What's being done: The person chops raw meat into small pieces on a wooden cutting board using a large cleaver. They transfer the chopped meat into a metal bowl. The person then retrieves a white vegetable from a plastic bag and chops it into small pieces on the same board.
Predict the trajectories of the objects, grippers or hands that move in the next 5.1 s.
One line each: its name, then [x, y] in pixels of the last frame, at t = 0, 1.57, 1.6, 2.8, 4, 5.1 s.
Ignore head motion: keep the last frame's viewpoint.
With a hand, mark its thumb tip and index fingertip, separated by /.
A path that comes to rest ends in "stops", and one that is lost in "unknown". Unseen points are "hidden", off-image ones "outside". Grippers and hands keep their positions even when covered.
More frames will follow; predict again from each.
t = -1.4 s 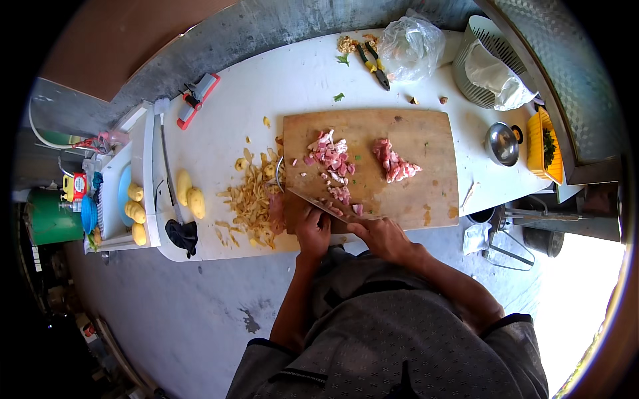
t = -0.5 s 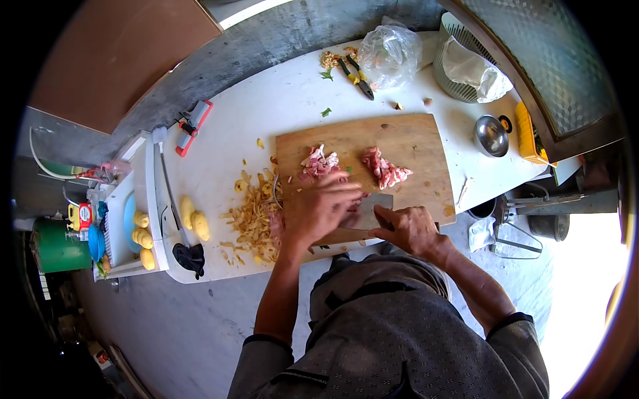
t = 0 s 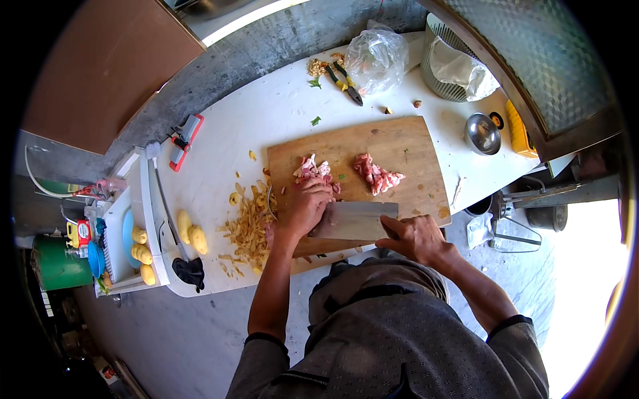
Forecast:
large steel cleaver: [359, 220] [416, 201] [417, 201] [339, 231] [309, 226] [313, 226]
chunk of raw meat: [362, 165] [365, 172] [366, 171] [308, 234] stops
left hand: [328, 199]/[332, 196] [358, 176]/[366, 160] [358, 177]/[365, 161] [317, 234]/[304, 225] [320, 233]/[315, 222] [321, 234]/[317, 225]
right hand: [381, 243]/[389, 223] [434, 244]/[442, 230] [435, 244]/[443, 230] [377, 248]/[382, 244] [342, 237]/[345, 236] [347, 232]/[356, 236]

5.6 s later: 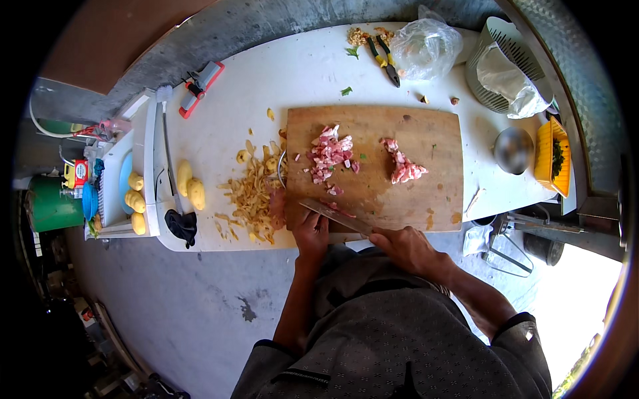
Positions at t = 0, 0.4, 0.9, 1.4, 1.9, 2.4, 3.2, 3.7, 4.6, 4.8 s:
large steel cleaver: [337, 217] [324, 206] [337, 220] [327, 201] [332, 218] [329, 217] [322, 210] [333, 224] [331, 212] [333, 214]
right hand: [374, 236]/[376, 237] [358, 223]/[361, 225] [372, 240]/[379, 242] [362, 223]/[363, 222] [366, 237]/[369, 236] [364, 236]/[368, 237] [357, 230]/[363, 228] [368, 244]/[375, 241] [366, 232]/[372, 233] [369, 238]/[371, 236]

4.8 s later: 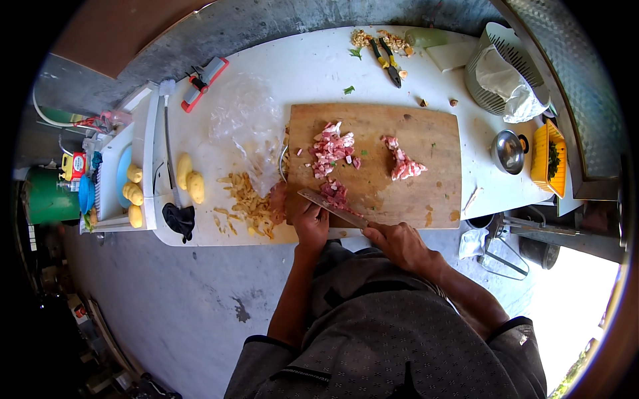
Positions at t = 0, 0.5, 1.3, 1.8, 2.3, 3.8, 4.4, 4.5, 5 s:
large steel cleaver: [334, 208] [329, 187] [317, 195] [315, 193] [329, 207] [345, 177] [360, 186] stops
clear plastic bag: [248, 128] [248, 128] [248, 128] [248, 128] [248, 128] [252, 108] [436, 123] [436, 128] [424, 136]
chunk of raw meat: [321, 210] [320, 206] [317, 206] [320, 207] [320, 211] [328, 197] stops
left hand: [326, 206]/[326, 198] [325, 203]/[324, 198] [323, 204]/[323, 195] [325, 207]/[326, 200] [323, 208]/[325, 201] [211, 131]/[217, 122] [308, 113]/[332, 98] [283, 114]/[299, 103] [261, 102]/[273, 118]
right hand: [370, 232]/[372, 231] [359, 216]/[362, 215] [348, 217]/[352, 215] [342, 210]/[348, 214] [364, 229]/[365, 229] [382, 190]/[391, 158] [451, 128]/[445, 141] [468, 123]/[455, 132] [487, 121]/[476, 128]

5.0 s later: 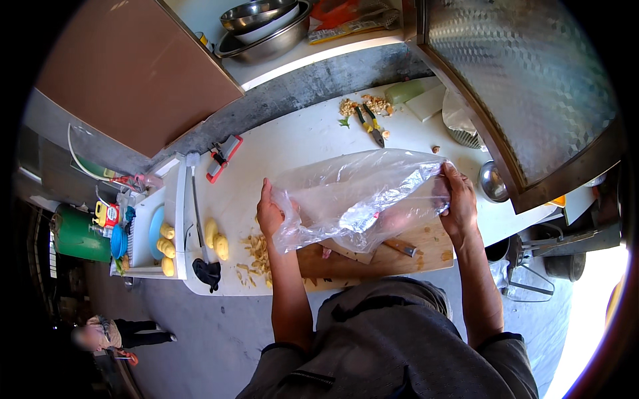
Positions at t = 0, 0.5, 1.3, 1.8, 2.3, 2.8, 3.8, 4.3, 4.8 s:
clear plastic bag: [359, 199] [357, 183] [344, 189] [370, 200] [376, 201] [464, 154] hidden hidden hidden
left hand: [263, 181]/[274, 193] [264, 191]/[281, 166] [265, 204]/[260, 154] [342, 205]/[335, 181] [358, 214]/[358, 197] [356, 210]/[361, 193] [298, 238]/[291, 224] [291, 260]/[287, 249] [282, 268]/[279, 257]
right hand: [448, 163]/[437, 174] [438, 172]/[433, 185] [426, 187]/[424, 202] [393, 198]/[386, 192] [379, 220]/[387, 183] [463, 167]/[471, 167] [450, 245]/[448, 245] [434, 373]/[455, 334] [387, 373]/[390, 367]

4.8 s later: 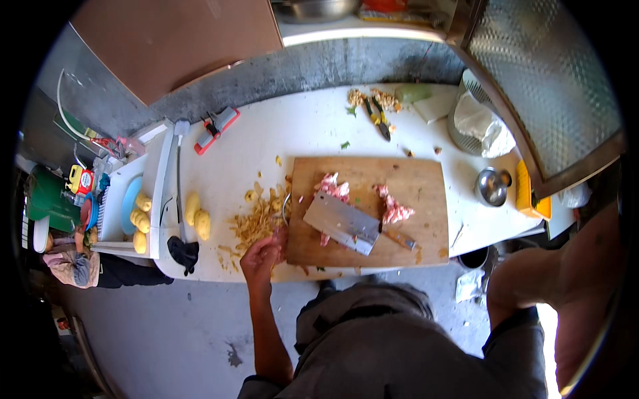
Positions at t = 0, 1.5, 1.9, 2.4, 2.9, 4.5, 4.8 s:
large steel cleaver: [343, 222] [351, 203] [333, 218] [343, 229] [345, 224] [326, 245] [335, 243]
left hand: [276, 250]/[273, 238] [329, 245]/[322, 231] [293, 212]/[287, 203] [332, 217]/[331, 210] [325, 220]/[322, 214] [329, 251]/[328, 243] [333, 247]/[333, 238]
right hand: [507, 317]/[567, 261] [385, 237]/[391, 231] [382, 239]/[371, 227] [380, 242]/[364, 231] [386, 240]/[369, 226] [362, 265]/[357, 259] [372, 257]/[367, 258]

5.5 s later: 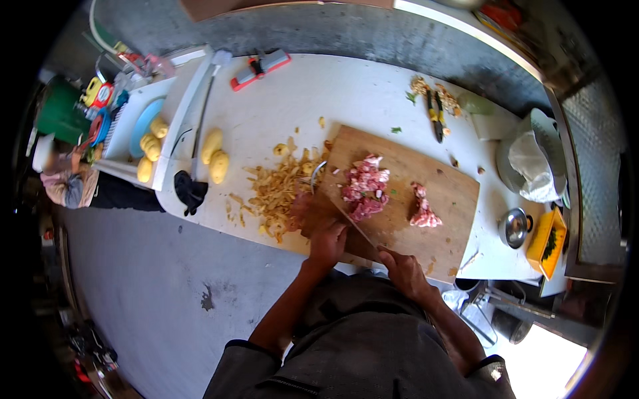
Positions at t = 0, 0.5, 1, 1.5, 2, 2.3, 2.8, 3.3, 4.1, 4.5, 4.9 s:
large steel cleaver: [355, 229] [354, 236] [341, 215] [354, 234] [355, 213] [364, 212] [354, 231] [356, 215] [335, 217] [348, 229] [348, 234]
right hand: [385, 255]/[382, 250] [382, 262]/[379, 259] [369, 241]/[369, 245] [381, 260]/[379, 262] [381, 241]/[379, 242] [388, 240]/[384, 238] [379, 258]/[380, 256] [381, 248]/[381, 246] [365, 247]/[366, 252] [378, 256]/[376, 255] [374, 262]/[372, 264]

